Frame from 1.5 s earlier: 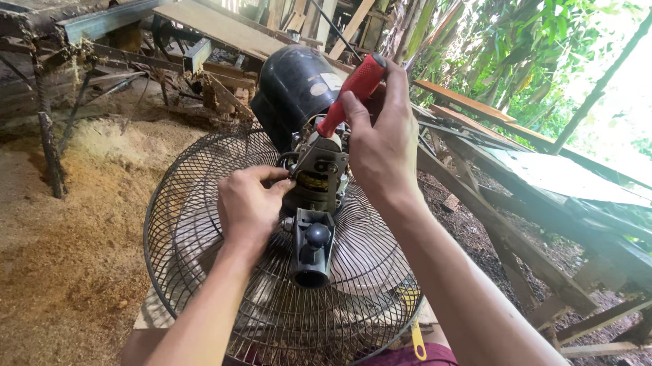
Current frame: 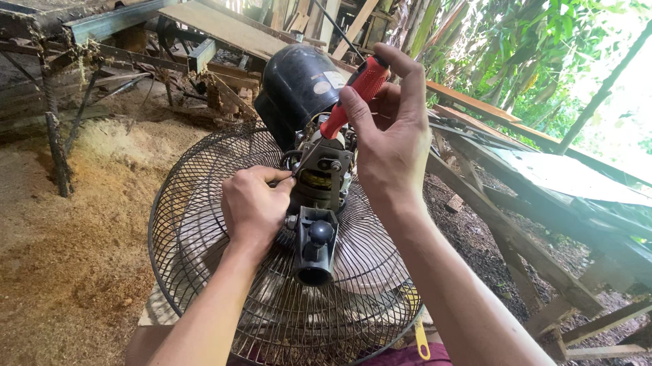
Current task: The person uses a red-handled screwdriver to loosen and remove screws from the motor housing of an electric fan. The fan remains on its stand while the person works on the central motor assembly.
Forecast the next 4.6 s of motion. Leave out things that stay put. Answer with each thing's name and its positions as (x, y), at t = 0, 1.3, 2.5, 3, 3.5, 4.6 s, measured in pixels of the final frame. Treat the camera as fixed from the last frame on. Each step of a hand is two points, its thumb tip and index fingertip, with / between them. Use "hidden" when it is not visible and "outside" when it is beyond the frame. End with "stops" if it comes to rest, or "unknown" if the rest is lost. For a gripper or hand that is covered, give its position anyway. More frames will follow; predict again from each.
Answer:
red-handled screwdriver: (337, 119) (339, 121) (344, 122) (367, 114) (375, 155) (388, 173)
right hand: (347, 98)/(378, 56) (362, 91)/(383, 53) (372, 93)/(392, 51) (401, 73)/(426, 49) (405, 104)/(391, 111) (427, 137)/(408, 145)

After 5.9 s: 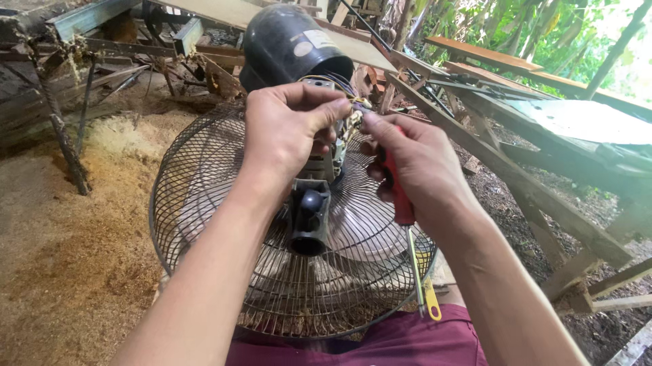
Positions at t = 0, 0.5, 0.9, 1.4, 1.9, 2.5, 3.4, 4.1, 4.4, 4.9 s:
red-handled screwdriver: (404, 210) (407, 219) (422, 225) (480, 252) (459, 272) (450, 278) (447, 280) (465, 262) (463, 214) (387, 207)
long metal screw: (358, 108) (365, 126) (387, 128) (479, 184) (458, 216) hidden hidden hidden hidden hidden
left hand: (347, 104)/(345, 101) (353, 123)/(351, 119) (344, 113)/(346, 117) (335, 117)/(338, 123) (301, 139)/(306, 136) (286, 157)/(288, 153) (287, 155)/(289, 150) (284, 153)/(288, 149) (280, 153)/(278, 144) (281, 161)/(278, 158)
right hand: (372, 120)/(363, 136) (379, 130)/(374, 136) (401, 137)/(396, 139) (486, 193)/(484, 194) (466, 225)/(464, 227) (446, 227)/(445, 230) (440, 231)/(442, 234) (463, 214)/(460, 222) (457, 151)/(451, 159) (357, 152)/(352, 162)

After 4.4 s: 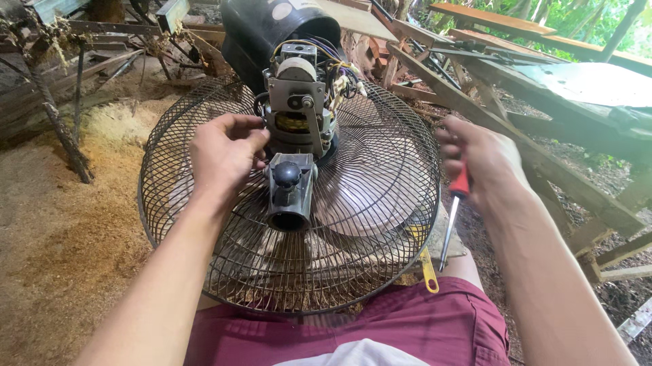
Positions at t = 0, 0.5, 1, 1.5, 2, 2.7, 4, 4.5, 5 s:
red-handled screwdriver: (459, 187) (378, 184) (378, 192) (379, 191) (381, 189) (372, 192) (379, 146) (333, 129) (324, 137)
left hand: (264, 133)/(262, 124) (267, 142)/(264, 139) (270, 138)/(266, 141) (271, 138)/(266, 141) (270, 133)/(266, 138) (269, 135)/(266, 140) (294, 126)/(305, 110) (268, 81)/(278, 91) (307, 87)/(308, 100)
right hand: (450, 121)/(445, 130) (345, 127)/(340, 139) (350, 133)/(347, 139) (348, 135)/(344, 141) (346, 130)/(341, 137) (351, 125)/(347, 138) (436, 149)/(416, 144) (401, 133)/(374, 144) (358, 152)/(324, 168)

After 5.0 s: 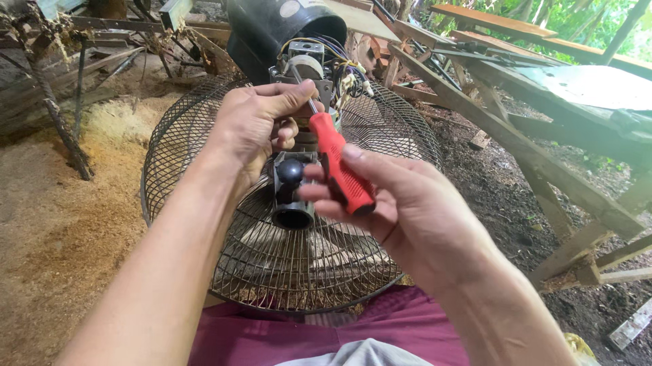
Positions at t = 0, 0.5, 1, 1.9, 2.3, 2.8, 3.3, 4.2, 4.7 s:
red-handled screwdriver: (326, 134) (322, 153) (320, 169) (332, 163) (339, 162) stops
left hand: (310, 84)/(310, 98) (313, 98)/(325, 115) (314, 103)/(325, 118) (282, 82)/(283, 77) (286, 83)/(282, 81) (289, 82)/(289, 70) (280, 88)/(280, 80) (283, 121)/(276, 97) (282, 110)/(278, 97)
right hand: (361, 149)/(326, 165) (342, 160)/(300, 181) (340, 179)/(299, 204) (356, 180)/(319, 192) (363, 177)/(328, 184) (361, 178)/(329, 184) (363, 176)/(339, 176) stops

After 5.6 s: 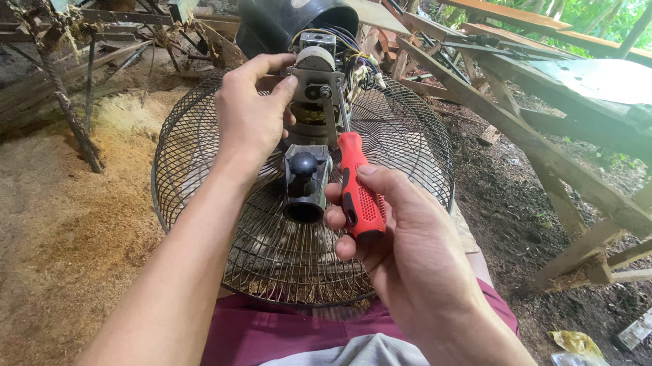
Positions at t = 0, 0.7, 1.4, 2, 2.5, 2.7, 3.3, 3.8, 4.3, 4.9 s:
red-handled screwdriver: (350, 153) (353, 151) (354, 153) (356, 152) (356, 151) (357, 152) (355, 148) (375, 144) (368, 145) (366, 145)
left hand: (295, 79)/(295, 56) (294, 83)/(294, 81) (291, 81)/(293, 80) (290, 79)/(292, 75) (308, 61)/(291, 77) (308, 60)/(286, 77) (308, 62)/(286, 80) (310, 63)/(288, 81) stops
right hand: (373, 171)/(346, 171) (375, 166)/(344, 171) (376, 174)/(349, 176) (380, 171)/(345, 167) (380, 170)/(348, 167) (382, 171)/(346, 166) (377, 155)/(341, 169) (402, 140)/(353, 132) (387, 141)/(348, 148) (393, 143)/(351, 140)

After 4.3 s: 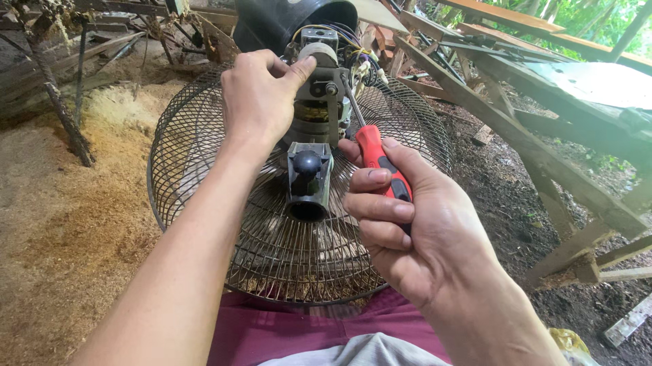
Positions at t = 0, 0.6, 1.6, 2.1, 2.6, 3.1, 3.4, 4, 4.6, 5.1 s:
red-handled screwdriver: (371, 143) (369, 144) (365, 138) (356, 146) (350, 169) (352, 163) (350, 164) (350, 165) (368, 158) (354, 164)
left hand: (313, 60)/(290, 80) (313, 59)/(292, 81) (311, 58)/(295, 84) (310, 58)/(294, 84) (323, 94)/(317, 104) (323, 88)/(322, 94) (327, 89)/(324, 95) stops
right hand: (390, 140)/(351, 146) (396, 143)/(354, 139) (384, 120)/(373, 134) (355, 138)/(344, 113) (366, 158)/(332, 144) (365, 151)/(330, 138) (363, 153)/(330, 140) (361, 157)/(330, 142) (382, 150)/(353, 131) (369, 156)/(338, 137)

